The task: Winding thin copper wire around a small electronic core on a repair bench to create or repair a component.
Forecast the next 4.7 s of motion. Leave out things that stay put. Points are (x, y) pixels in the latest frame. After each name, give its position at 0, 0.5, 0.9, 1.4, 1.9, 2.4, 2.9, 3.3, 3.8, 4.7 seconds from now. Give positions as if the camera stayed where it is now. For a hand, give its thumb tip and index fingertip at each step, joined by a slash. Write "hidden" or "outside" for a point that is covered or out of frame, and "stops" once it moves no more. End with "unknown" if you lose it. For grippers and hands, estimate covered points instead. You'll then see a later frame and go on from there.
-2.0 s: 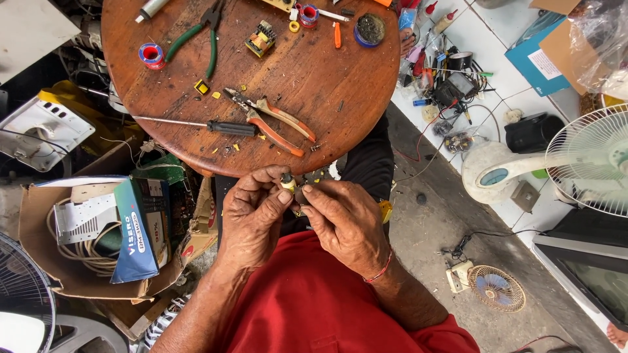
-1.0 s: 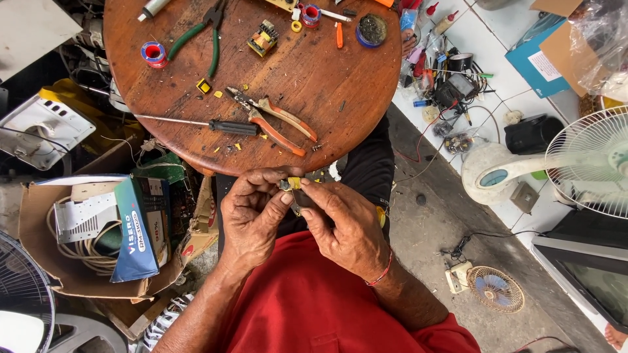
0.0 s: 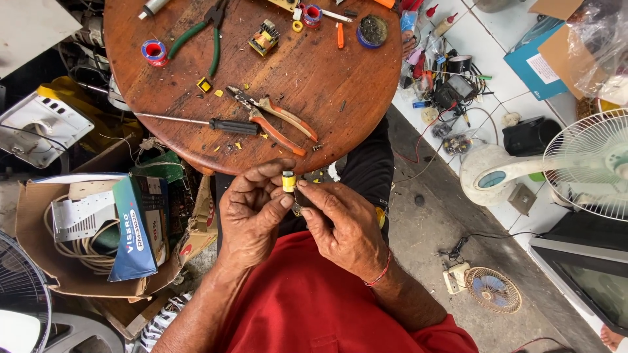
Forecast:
small yellow-taped transformer core: (289, 181) (289, 185) (286, 185) (285, 187) (286, 188) (284, 188) (284, 192) (284, 192) (283, 191) (278, 166)
small knife with yellow handle: (302, 197) (302, 195) (300, 198) (299, 201) (303, 203) (300, 205) (302, 206) (304, 206) (310, 202) (312, 176)
short beige tape strip: hidden hidden hidden hidden hidden hidden hidden hidden (297, 192) (295, 161)
left hand: (292, 197)/(279, 169) (286, 190)/(280, 174) (285, 191)/(275, 176) (286, 192)/(276, 178) (284, 195)/(274, 181) (286, 194)/(275, 182) (281, 200)/(272, 188) (285, 198)/(276, 182) (288, 195)/(284, 171) (272, 174)/(279, 152)
right hand: (303, 205)/(295, 182) (305, 204)/(294, 181) (301, 207)/(292, 181) (300, 210)/(288, 185) (303, 210)/(291, 183) (300, 211)/(289, 186) (311, 209)/(293, 190) (313, 209)/(296, 190) (321, 207)/(304, 190) (323, 174)/(306, 152)

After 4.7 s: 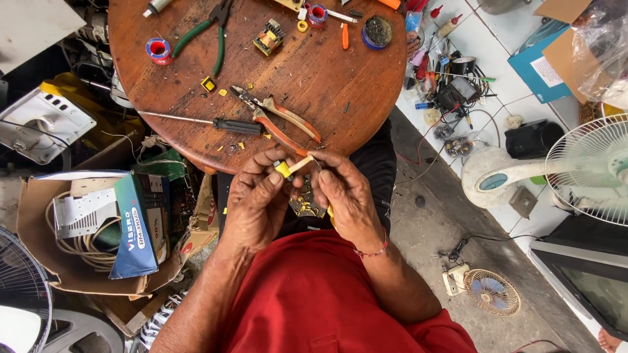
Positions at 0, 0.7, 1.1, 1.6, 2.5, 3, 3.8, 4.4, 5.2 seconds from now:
small yellow-taped transformer core: (283, 169) (278, 107) (281, 108) (287, 116) (290, 121) (293, 127) (276, 106) (298, 111) (293, 126)
small knife with yellow handle: (317, 178) hidden hidden (302, 118) (305, 123) (306, 127) (311, 122) (314, 117) (312, 130)
short beige tape strip: (300, 164) (307, 99) (310, 96) (311, 91) stops
left hand: (278, 176)/(284, 154) (277, 112)/(277, 95) (277, 111)/(278, 96) (289, 126)/(283, 105) (295, 130)/(285, 112) (298, 138)/(288, 117) (281, 116)/(275, 94) (300, 122)/(296, 106) (293, 133)/(286, 117)
right hand: (328, 177)/(311, 154) (332, 110)/(323, 96) (322, 94)/(316, 84) (299, 124)/(292, 92) (307, 129)/(296, 106) (306, 130)/(300, 112) (315, 102)/(311, 90) (316, 121)/(309, 100) (312, 138)/(304, 110)

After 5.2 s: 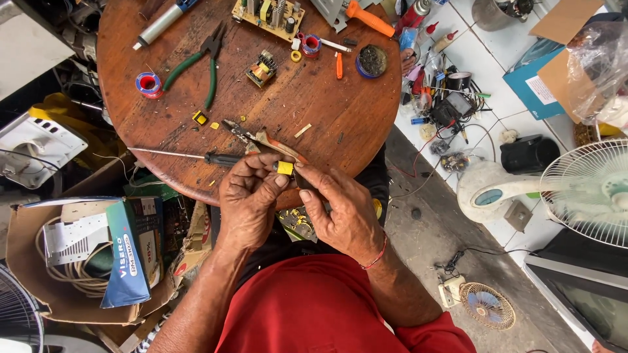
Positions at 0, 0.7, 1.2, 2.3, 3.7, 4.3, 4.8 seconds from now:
small yellow-taped transformer core: (285, 168) (286, 178) (289, 179) (287, 180) (275, 175) (251, 177) (251, 177)
small knife with yellow handle: (302, 180) (302, 191) (304, 192) (300, 196) (317, 194) (298, 191) (297, 193)
left hand: (284, 176)/(277, 157) (291, 188)/(277, 172) (291, 188)/(281, 172) (282, 177)/(293, 169) (274, 181)/(273, 167) (251, 180)/(252, 171) (252, 179)/(253, 172)
right hand: (302, 189)/(294, 161) (301, 194)/(288, 169) (302, 198)/(292, 172) (306, 203)/(294, 188) (292, 185)/(287, 183) (274, 185)/(274, 183) (270, 189)/(272, 185)

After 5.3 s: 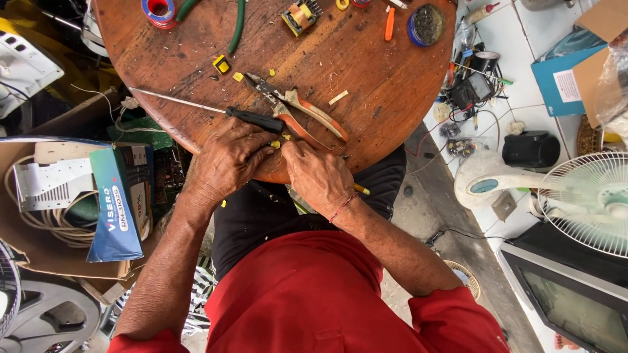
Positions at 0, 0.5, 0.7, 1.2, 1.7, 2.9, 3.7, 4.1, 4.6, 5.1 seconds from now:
small yellow-taped transformer core: (275, 144) (273, 144) (277, 145) (277, 145) (277, 144) (280, 155) (314, 190) (310, 185) (317, 182) (319, 175)
small knife with yellow handle: (320, 167) (324, 168) (323, 169) (321, 166) (320, 167) (325, 177) (323, 194) (323, 191) (350, 186) (346, 192)
left hand: (278, 145)/(280, 134) (277, 149)/(281, 136) (279, 149)/(281, 139) (279, 146)/(282, 137) (279, 146)/(282, 137) (283, 159)/(285, 145) (313, 195)/(319, 185) (311, 193)/(310, 171) (320, 202)/(320, 167) (313, 184)/(315, 164)
right hand: (293, 162)/(292, 158) (300, 164)/(295, 157) (301, 159)/(298, 157) (293, 159)/(293, 158) (293, 162)/(293, 160) (302, 160)/(294, 160) (329, 193)/(332, 206) (327, 192)/(329, 203) (343, 187)/(336, 171) (340, 188)/(331, 162)

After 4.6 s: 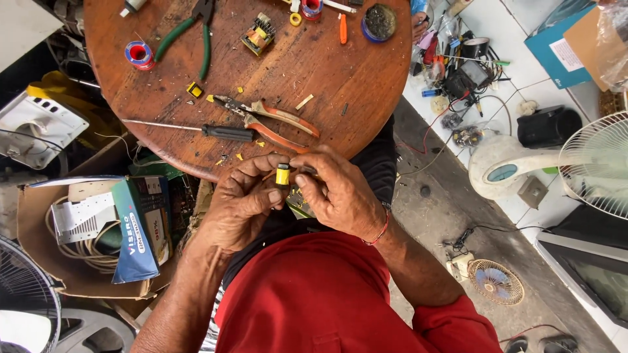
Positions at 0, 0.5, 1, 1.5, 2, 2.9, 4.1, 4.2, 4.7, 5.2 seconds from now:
small yellow-taped transformer core: (283, 176) (279, 168) (268, 166) (265, 168) (268, 171) (273, 181) (286, 181) (285, 183) (289, 173) (269, 153)
small knife with yellow handle: (304, 172) (296, 176) (284, 180) (280, 182) (282, 183) (291, 186) (325, 176) (328, 177) (326, 176) (315, 179)
yellow tape scrap: hidden hidden hidden hidden hidden hidden (297, 183) (298, 187) (297, 182) (279, 168)
left hand: (285, 193)/(286, 162) (271, 175)/(278, 159) (256, 171)/(261, 158) (258, 171)/(260, 162) (263, 172)/(261, 167) (258, 178)/(266, 169) (287, 187)/(298, 179) (282, 187)/(298, 183) (287, 178)/(296, 170) (267, 161)/(268, 147)
right hand: (299, 174)/(288, 159) (292, 173)/(276, 150) (288, 191)/(273, 162) (284, 192)/(270, 167) (284, 190)/(270, 165) (302, 188)/(281, 179) (313, 177)/(306, 184) (315, 181)/(307, 189) (310, 172)/(302, 177) (331, 128)/(323, 114)

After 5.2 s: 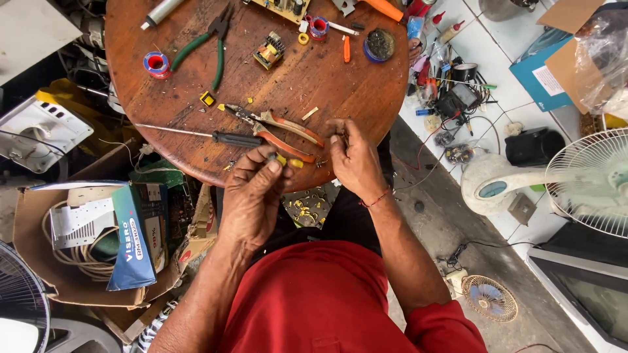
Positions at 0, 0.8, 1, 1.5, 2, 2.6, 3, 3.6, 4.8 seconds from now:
small yellow-taped transformer core: (278, 159) (277, 169) (278, 174) (279, 179) (279, 182) (276, 184) (275, 181) (276, 187) (274, 180)
small knife with yellow handle: (322, 182) (304, 186) (295, 186) (291, 192) (293, 198) (291, 199) (291, 200) (291, 201) (305, 185)
left hand: (276, 166)/(276, 153) (274, 178)/(273, 158) (277, 183)/(275, 162) (287, 187)/(277, 168) (284, 193)/(269, 182) (278, 193)/(265, 183) (276, 189)/(269, 174) (278, 195)/(257, 186) (278, 182)/(288, 167)
right hand: (335, 138)/(328, 126) (305, 194)/(298, 169) (303, 197)/(293, 174) (299, 202)/(287, 182) (303, 203)/(284, 176) (305, 200)/(283, 176) (315, 200)/(298, 160) (293, 207)/(278, 176) (316, 195)/(297, 173)

